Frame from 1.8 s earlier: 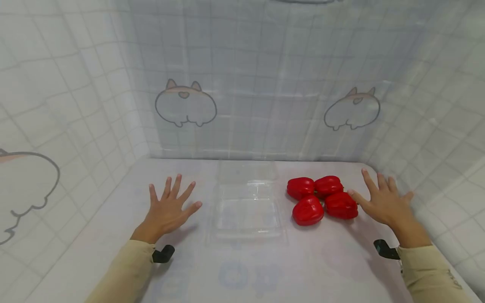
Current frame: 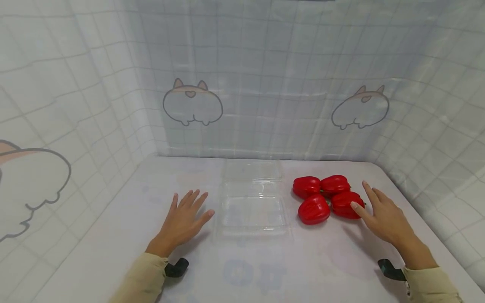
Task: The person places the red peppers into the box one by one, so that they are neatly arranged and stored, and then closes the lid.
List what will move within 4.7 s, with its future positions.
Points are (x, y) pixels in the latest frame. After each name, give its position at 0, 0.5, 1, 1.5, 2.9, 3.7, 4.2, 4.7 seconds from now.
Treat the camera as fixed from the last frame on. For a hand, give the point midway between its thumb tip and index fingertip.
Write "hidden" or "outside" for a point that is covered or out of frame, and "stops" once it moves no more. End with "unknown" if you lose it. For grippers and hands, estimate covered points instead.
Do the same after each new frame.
red bell pepper: (348, 205) (348, 205) (348, 205) (348, 205) (349, 205) (352, 203) (355, 200) (358, 197)
left hand: (201, 205) (207, 201) (211, 197) (213, 198) (218, 204) stops
right hand: (353, 196) (354, 196) (353, 196) (349, 195) (351, 202) (356, 200) (361, 199) (365, 196)

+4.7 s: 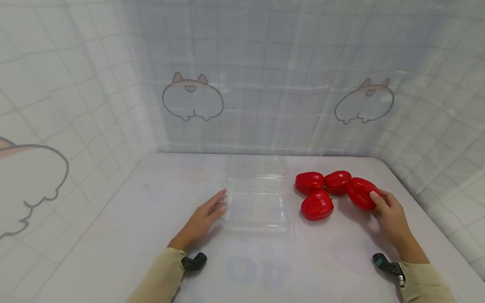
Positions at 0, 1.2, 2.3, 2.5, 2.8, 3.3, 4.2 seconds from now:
red bell pepper: (362, 194) (336, 167) (310, 166) (306, 167) (299, 169) (290, 173) (280, 178)
right hand: (369, 192) (340, 164) (311, 162) (307, 163) (298, 165) (289, 169) (277, 171)

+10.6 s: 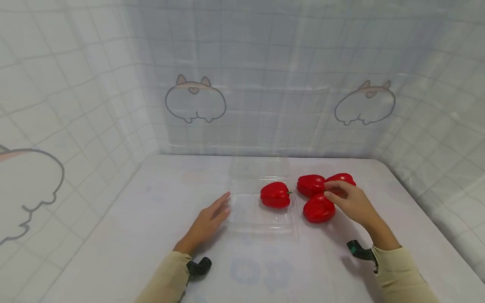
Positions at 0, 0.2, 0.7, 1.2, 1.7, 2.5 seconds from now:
right hand: (320, 191) (321, 193) (320, 198) (322, 200) stops

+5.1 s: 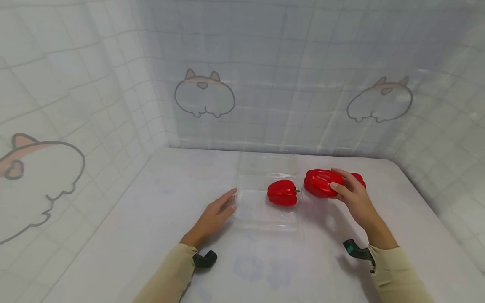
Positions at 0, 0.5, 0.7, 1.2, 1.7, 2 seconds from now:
red bell pepper: (324, 183) (313, 177) (309, 176) (303, 175) (294, 171) (288, 167)
right hand: (326, 177) (313, 173) (310, 174) (303, 171) (293, 169) (286, 165)

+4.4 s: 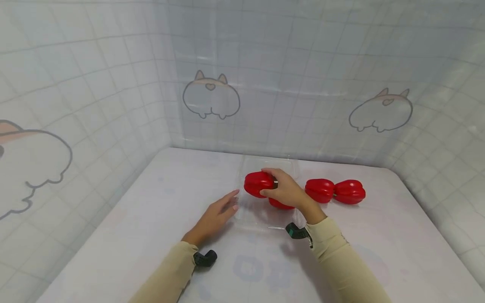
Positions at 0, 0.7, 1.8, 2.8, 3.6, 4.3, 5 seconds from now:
right hand: (255, 182) (252, 186) (249, 189) (248, 192) (247, 191) (258, 186) (295, 178)

